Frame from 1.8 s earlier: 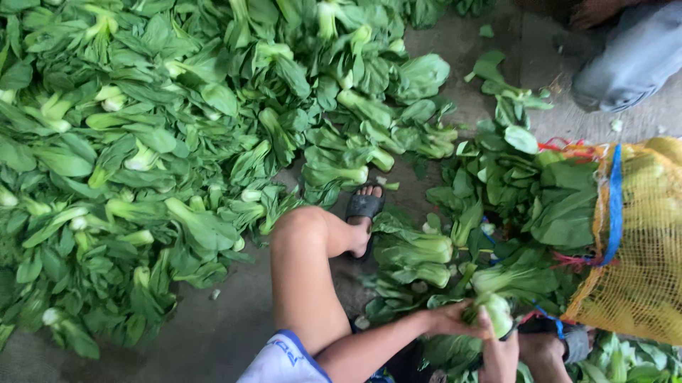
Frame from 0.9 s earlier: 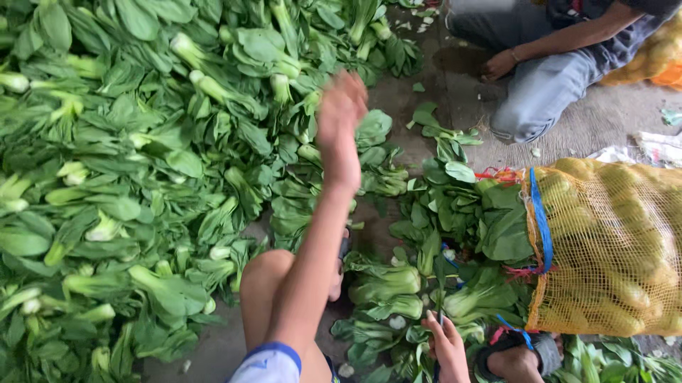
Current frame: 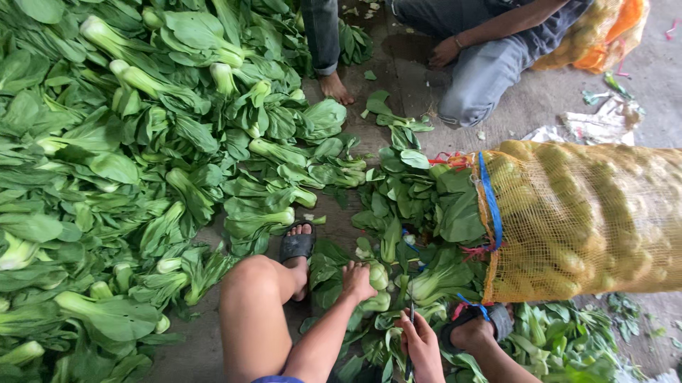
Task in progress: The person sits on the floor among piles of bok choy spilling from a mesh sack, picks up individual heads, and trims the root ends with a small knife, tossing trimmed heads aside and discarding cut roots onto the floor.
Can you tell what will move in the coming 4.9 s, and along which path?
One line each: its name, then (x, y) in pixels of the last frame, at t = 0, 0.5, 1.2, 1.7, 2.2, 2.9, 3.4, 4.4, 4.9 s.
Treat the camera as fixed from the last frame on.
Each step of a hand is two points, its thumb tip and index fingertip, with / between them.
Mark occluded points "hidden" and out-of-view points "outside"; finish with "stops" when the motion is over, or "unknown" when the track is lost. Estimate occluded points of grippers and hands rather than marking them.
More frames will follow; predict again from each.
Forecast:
small black-handled knife: (411, 309) (443, 300) (419, 310) (414, 314) (404, 314) (408, 303) (441, 304) (506, 295) (556, 296)
large bok choy head: (373, 277) (392, 260) (395, 281) (399, 288) (401, 289) (403, 289) (408, 293) (458, 318) (491, 325)
bok choy head: hidden hidden hidden hidden hidden hidden hidden (347, 283) (364, 269)
left hand: (380, 295)/(369, 262) (408, 266)/(398, 238) (411, 302)/(399, 262) (417, 320)/(400, 265) (421, 320)/(401, 271) (422, 316)/(397, 270) (428, 318)/(403, 271) (408, 339)/(422, 316) (370, 269)/(361, 249)
right hand: (405, 314)/(402, 308) (428, 328)/(428, 308) (429, 341)/(441, 329) (443, 317)/(447, 328) (441, 311)/(442, 324) (445, 304)/(444, 318) (462, 300)/(461, 317) (467, 315)/(474, 283) (498, 342)/(503, 302)

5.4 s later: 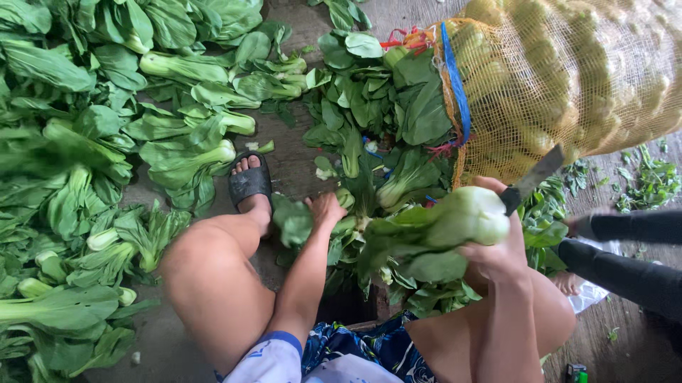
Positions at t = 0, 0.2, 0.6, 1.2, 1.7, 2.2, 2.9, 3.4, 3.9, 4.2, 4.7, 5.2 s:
small black-handled knife: (529, 181) (471, 225) (397, 208) (384, 214) (404, 215) (444, 214) (451, 192) (436, 144) (451, 196) (478, 205) (480, 231) (484, 229)
large bok choy head: (458, 221) (439, 222) (401, 229) (395, 235) (400, 220) (420, 220) (423, 197) (385, 194) hidden hidden hidden hidden
bok choy head: (339, 200) (350, 197) (364, 186) (372, 201) (375, 205) (350, 193) (412, 169) (353, 180) hidden hidden hidden hidden
left hand: (346, 211)/(330, 187) (359, 208)/(337, 181) (375, 200)/(360, 165) (376, 221)/(370, 181) (377, 226)/(374, 187) (358, 199)/(352, 178) (404, 229)/(392, 180) (356, 187)/(355, 187) outside (315, 78)/(319, 99) (371, 244)/(355, 205) (372, 241)/(370, 234)
right hand: (456, 248)/(474, 182) (425, 251)/(452, 198) (396, 253)/(412, 205) (391, 255)/(406, 209) (396, 238)/(414, 195) (416, 246)/(418, 204) (413, 210)/(418, 182) (416, 171)/(416, 162) (428, 214)/(428, 205) (455, 222)/(450, 207) (462, 237)/(458, 220) (464, 237)/(460, 219)

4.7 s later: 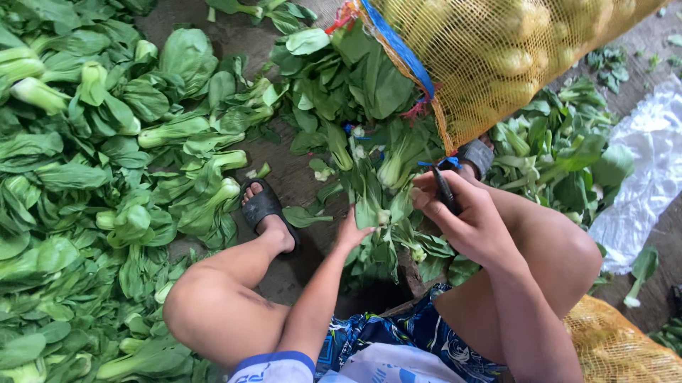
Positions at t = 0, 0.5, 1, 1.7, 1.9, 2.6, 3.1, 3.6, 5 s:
small black-handled knife: (443, 187) (442, 185) (388, 199) (380, 201) (383, 201) (387, 196) (439, 174) (562, 200) (389, 171)
bok choy head: (370, 211) (375, 210) (379, 194) (367, 202) (368, 197) (373, 198) (405, 191) (548, 173) (366, 210)
bok choy head: (400, 162) (400, 162) (400, 162) (400, 162) (400, 162) (400, 162) (400, 162) (400, 162) (306, 184)
left hand: (381, 226)/(356, 193) (378, 224)/(379, 217) (389, 212)/(373, 172) (393, 216)/(373, 176) (393, 208)/(375, 175) (392, 211)/(375, 172) (402, 214)/(394, 167) (390, 170)/(377, 159) (315, 186)/(311, 157)
right hand: (425, 201)/(417, 184) (422, 201)/(415, 183) (419, 187)/(426, 203) (417, 184)/(424, 205) (420, 185)/(426, 207) (426, 183)/(428, 201) (415, 203)/(421, 177) (604, 185)/(571, 157) (371, 226)/(380, 173)

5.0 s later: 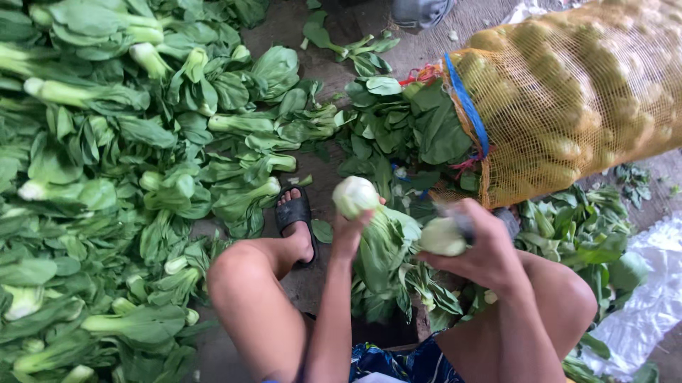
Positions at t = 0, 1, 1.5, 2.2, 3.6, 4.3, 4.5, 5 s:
small black-handled knife: (453, 215) (389, 240) (404, 235) (424, 228) hidden (503, 164) (430, 203) (503, 186)
bok choy head: (443, 237) (405, 254) (413, 245) (426, 234) (430, 198) (471, 195) (407, 220) (338, 159)
bok choy head: (362, 207) (378, 220) (383, 223) (391, 233) (398, 184) (444, 186) (398, 206) (317, 135)
loose bok choy stalks: hidden hidden hidden hidden (349, 182) (351, 223) (351, 235) hidden
left hand: (370, 212)/(368, 187) (387, 247)/(381, 196) (390, 252)/(384, 202) (399, 258)/(399, 218) (366, 179)/(374, 175) (405, 201)/(404, 173) (422, 229)/(411, 207) (269, 162)/(284, 139)
right hand: (424, 259)/(443, 215) (400, 268)/(412, 233) (406, 265)/(420, 227) (415, 247)/(432, 216) (420, 206)/(423, 184) (456, 191)/(463, 177) (412, 216)/(417, 206) (470, 206)/(467, 206)

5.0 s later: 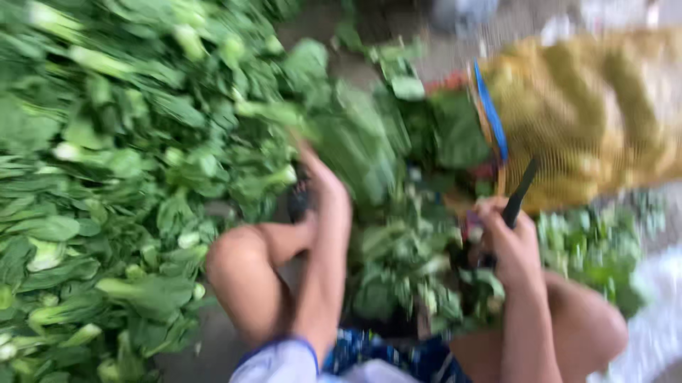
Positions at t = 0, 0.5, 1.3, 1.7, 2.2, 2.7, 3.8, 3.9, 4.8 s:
small black-handled knife: (519, 195) (532, 211) (527, 203) (491, 215) (422, 223) (427, 235) (489, 205) (522, 201) (625, 273)
small bok choy head: hidden hidden (415, 182) (409, 181) (411, 214) (418, 229) (439, 218) (418, 216) hidden
left hand: (295, 150)/(310, 131) (388, 132)/(387, 134) (419, 187)/(415, 171) (392, 168)/(393, 156) (429, 231)/(417, 211) (433, 254)/(424, 229) (440, 234)/(447, 231) (419, 216)/(425, 219) (407, 116)/(395, 131)
right hand: (484, 211)/(481, 211) (497, 227)/(492, 225) (487, 192)/(477, 192) (478, 221)/(472, 218) (455, 216)/(454, 233) (461, 225)/(461, 243) (472, 217)/(468, 218) (496, 213)/(488, 208) (581, 257)/(557, 248)

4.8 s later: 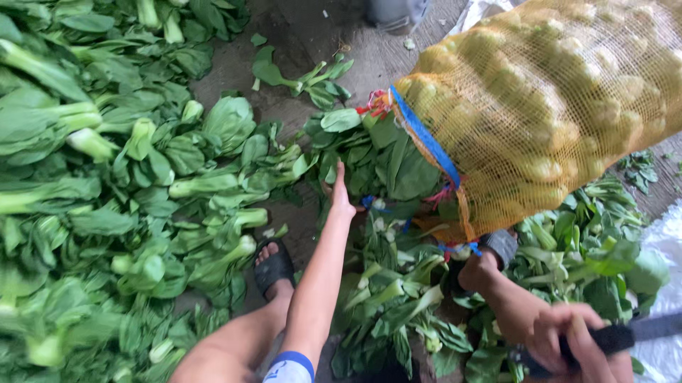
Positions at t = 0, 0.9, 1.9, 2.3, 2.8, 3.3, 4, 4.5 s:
small black-handled knife: (634, 333) (578, 310) (505, 271) (494, 248) (455, 248) (432, 275) (376, 327) (431, 260)
large bok choy head: (352, 165) (347, 221) (372, 274) (370, 269) (387, 284) (361, 279) (364, 304) (374, 313)
slender bok choy head: hidden (307, 222) (309, 267) stops
left hand: (342, 160)/(339, 172) (324, 231)/(319, 226) (374, 248)/(358, 245) (377, 260)/(335, 242) (402, 294)/(369, 270) (388, 284)/(365, 269) (395, 337)/(360, 287) (392, 353)/(373, 288)
right hand: (574, 315)/(544, 303) (520, 326)/(501, 322) (465, 285)/(453, 284) (456, 267)/(444, 266) (424, 269)/(416, 266) (421, 297)/(416, 298) (405, 301)/(422, 324) (455, 257)/(460, 283)

